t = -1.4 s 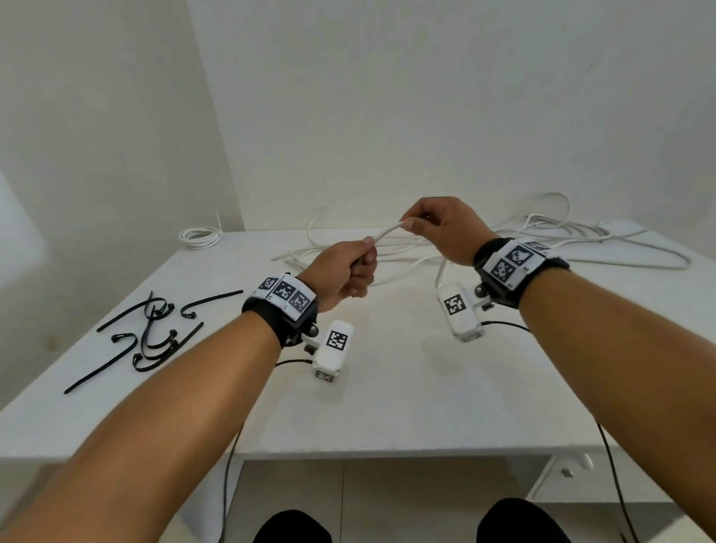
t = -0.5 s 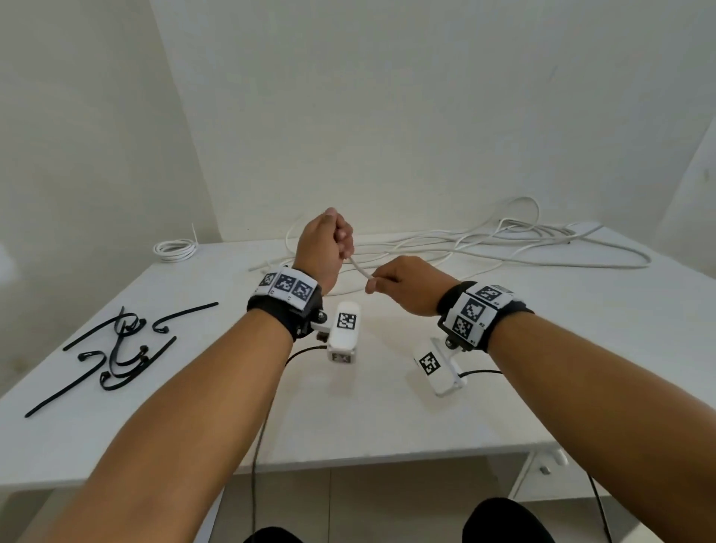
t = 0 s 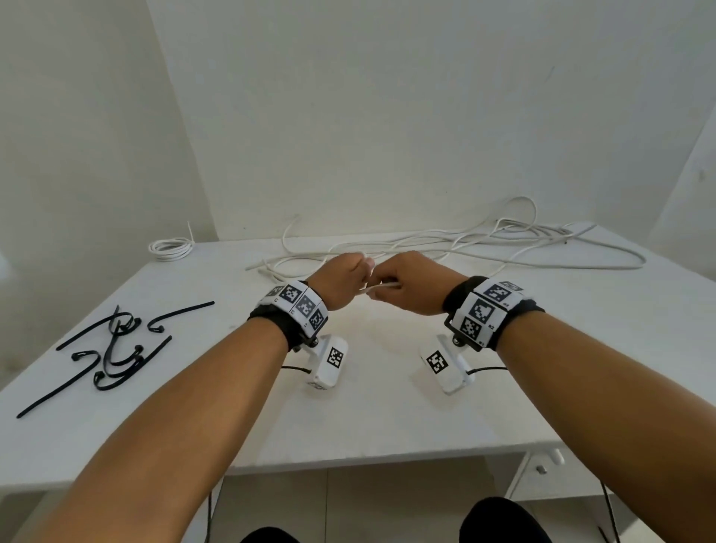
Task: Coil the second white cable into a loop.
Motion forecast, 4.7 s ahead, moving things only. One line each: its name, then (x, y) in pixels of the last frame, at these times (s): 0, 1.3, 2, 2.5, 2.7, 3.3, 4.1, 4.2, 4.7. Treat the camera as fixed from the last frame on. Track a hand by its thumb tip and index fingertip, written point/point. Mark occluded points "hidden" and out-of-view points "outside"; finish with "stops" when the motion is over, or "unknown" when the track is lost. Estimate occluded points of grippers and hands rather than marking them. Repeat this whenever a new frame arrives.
white cable: (380, 286) (330, 282) (374, 258) (363, 221) (351, 228) (356, 255) (370, 260) (370, 252) (329, 229)
left hand: (368, 260)/(360, 282) (321, 220)/(324, 241) (361, 253)/(362, 290) (352, 208)/(358, 244) (345, 193)/(357, 217) (363, 228)/(357, 249) (365, 245)/(348, 272) (360, 229)/(347, 260) (325, 195)/(335, 209)
right hand: (372, 288)/(372, 294) (330, 289)/(351, 308) (371, 264)/(382, 259) (379, 233)/(373, 260) (368, 249)/(361, 284) (360, 282)/(370, 294) (377, 238)/(378, 242) (379, 228)/(379, 242) (348, 257)/(342, 275)

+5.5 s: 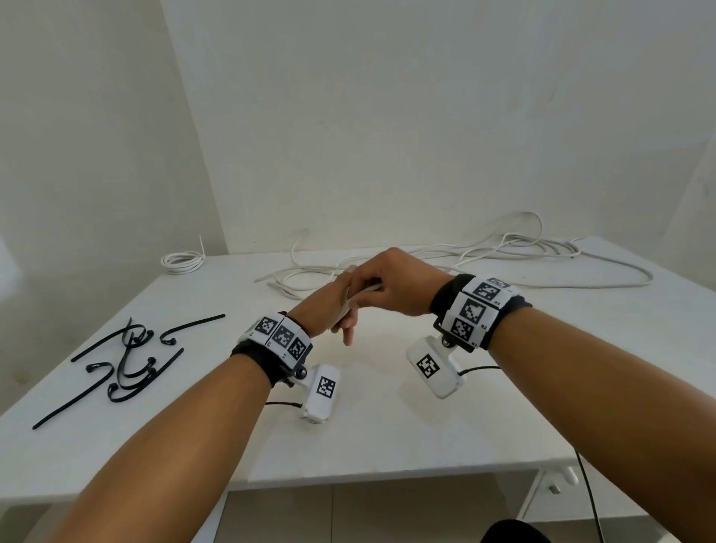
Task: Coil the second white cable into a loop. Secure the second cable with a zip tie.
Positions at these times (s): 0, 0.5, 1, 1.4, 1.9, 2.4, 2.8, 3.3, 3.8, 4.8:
white cable: (347, 307) (364, 287) (349, 259) (333, 276) (310, 291) (198, 321) (97, 344) (105, 339) (130, 330) (184, 324)
black zip tie: (188, 325) (188, 325) (188, 325) (188, 325) (188, 325) (188, 325) (188, 325) (189, 331) (194, 327) (235, 286)
left hand: (359, 267)/(368, 311) (352, 254)/(333, 287) (328, 234)/(325, 272) (313, 224)/(318, 274) (294, 253)/(300, 263) (193, 286)/(183, 299) (83, 317)/(61, 331) (89, 313)/(70, 328) (116, 301)/(97, 318) (172, 293)/(160, 304)
right hand: (354, 300)/(353, 302) (366, 260)/(364, 258) (355, 266)/(348, 241) (346, 266)/(342, 251) (321, 275)/(316, 258) (198, 307)/(197, 309) (191, 313)/(181, 317) (193, 322)/(203, 317) (201, 333)/(206, 322) (209, 268)/(213, 271)

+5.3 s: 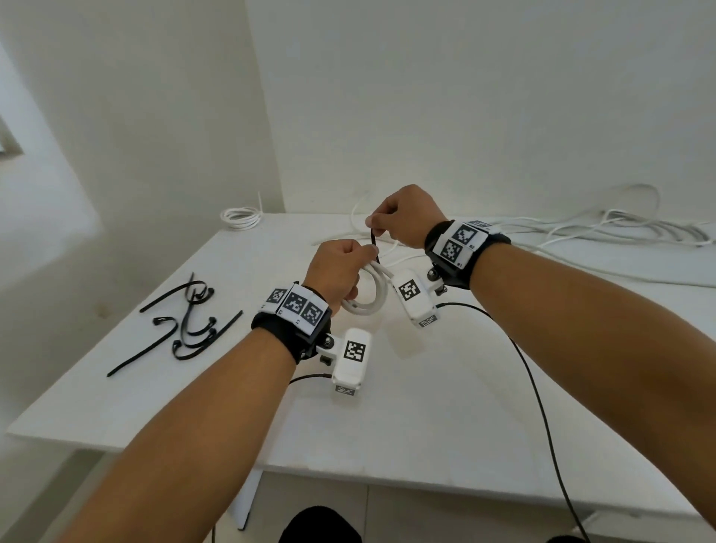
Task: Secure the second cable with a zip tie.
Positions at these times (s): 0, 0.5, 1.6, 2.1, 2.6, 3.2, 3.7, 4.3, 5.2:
white cable: (368, 290) (416, 287) (413, 257) (413, 270) (419, 281) (428, 294) (410, 278) (417, 280) (413, 290)
black zip tie: (375, 244) (412, 264) (408, 241) (409, 233) (427, 241) (442, 269) (402, 249) (418, 254) (431, 265)
left hand: (374, 248)/(357, 263) (426, 245)/(418, 250) (410, 236)/(417, 234) (405, 236)/(408, 247) (412, 243)/(421, 252) (434, 239)/(437, 246) (403, 246)/(402, 248) (405, 244)/(411, 250) (425, 246)/(422, 254)
right hand: (371, 220)/(377, 231) (418, 220)/(424, 231) (424, 262)/(441, 270) (437, 247)/(434, 265) (426, 241)/(430, 222) (434, 233)/(433, 241) (419, 252)/(430, 241) (426, 236)/(420, 238) (434, 248)/(447, 239)

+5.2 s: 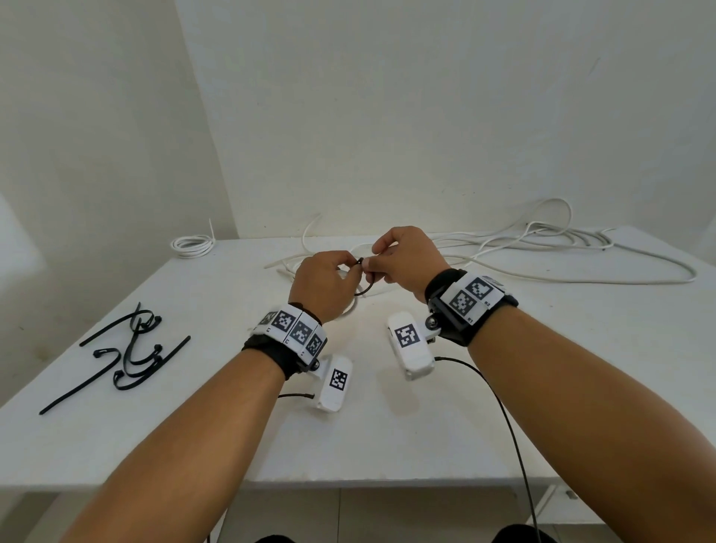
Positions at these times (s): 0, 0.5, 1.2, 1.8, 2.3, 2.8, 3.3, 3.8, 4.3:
white cable: (351, 302) (348, 293) (361, 299) (369, 299) (353, 297) (323, 304) (247, 261) (232, 248) (252, 244)
black zip tie: (366, 278) (354, 260) (371, 265) (382, 254) (365, 242) (327, 262) (247, 234) (239, 228) (262, 229)
left hand: (359, 261)/(358, 269) (353, 251)/(357, 258) (366, 253)/(371, 260) (377, 275)/(379, 270) (363, 265)/(356, 265) (334, 284)/(330, 277) (242, 265)/(246, 255) (231, 258)/(219, 243) (243, 248)/(238, 236)
right hand: (367, 262)/(378, 254) (353, 257)/(364, 256) (366, 242)/(370, 258) (385, 226)/(383, 244) (358, 238)/(358, 252) (338, 254)/(332, 277) (290, 330)/(333, 307) (271, 335)/(336, 288) (273, 339)/(336, 290)

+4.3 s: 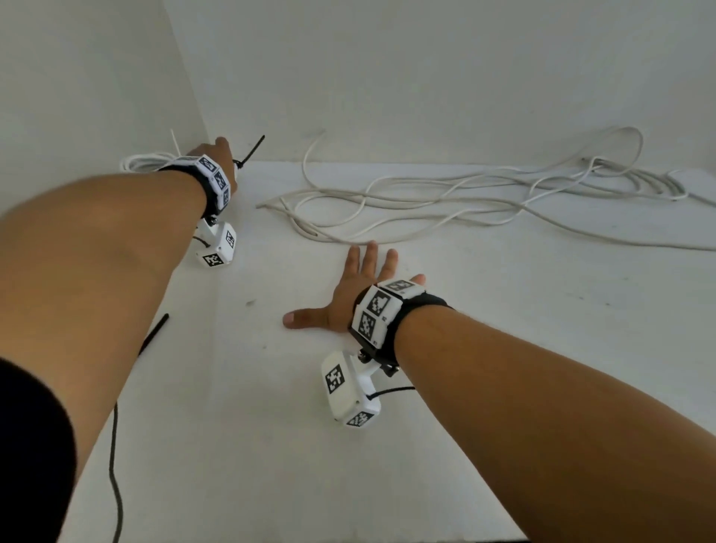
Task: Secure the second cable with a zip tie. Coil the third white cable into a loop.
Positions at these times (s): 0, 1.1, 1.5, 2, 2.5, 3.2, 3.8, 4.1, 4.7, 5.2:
white cable: (236, 171) (223, 179) (217, 182) stops
white cable: hidden (382, 207) (360, 225) (383, 180) (462, 160) (463, 292) (488, 275) (509, 255) (486, 267) (484, 295)
left hand: (224, 178)/(216, 159) (290, 183)/(303, 184) (311, 228)/(313, 225) (353, 178)/(351, 183) (417, 192)/(419, 222) (418, 192)/(451, 199) (439, 240)/(436, 287) (468, 222)/(465, 275) (471, 160)/(485, 200) (447, 242)/(434, 270)
right hand: (284, 322)/(358, 248) (284, 322)/(358, 247) (291, 320)/(358, 248) (395, 190)/(391, 153) (482, 143)/(466, 149) (451, 288)/(444, 305) (468, 263)/(467, 263) (492, 231)/(492, 227) (456, 260)/(457, 298) (450, 289)/(450, 292)

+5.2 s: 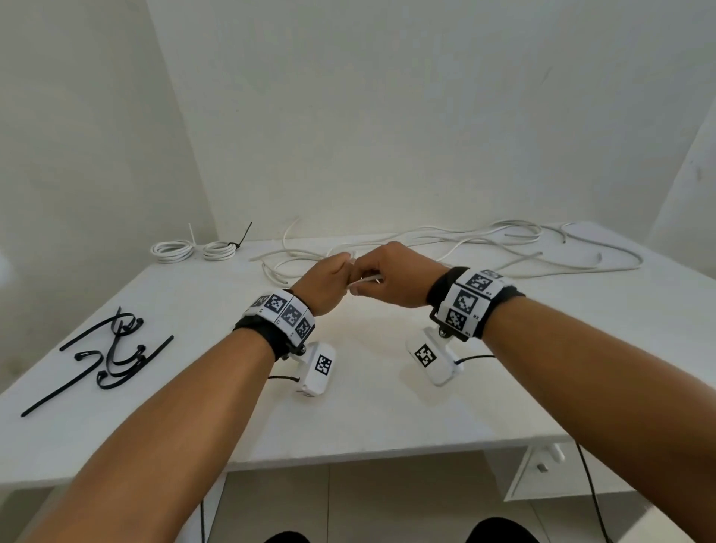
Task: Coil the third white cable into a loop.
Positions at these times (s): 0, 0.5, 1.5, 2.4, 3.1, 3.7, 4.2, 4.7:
white cable: (362, 280) (361, 266) (360, 230) (352, 279) (359, 230) (318, 227) (344, 294) (351, 269)
left hand: (354, 262)/(345, 278) (353, 248)/(346, 285) (340, 212)/(347, 229) (349, 249)/(339, 269) (339, 214)/(334, 242) (313, 186)/(318, 203) (352, 282)/(342, 288) (363, 246)/(338, 275)
right hand: (352, 286)/(355, 290) (365, 247)/(371, 245) (359, 241)/(364, 266) (345, 281)/(350, 285) (368, 215)/(365, 228) (341, 274)/(329, 269) (358, 289)/(346, 289) (363, 243)/(362, 240)

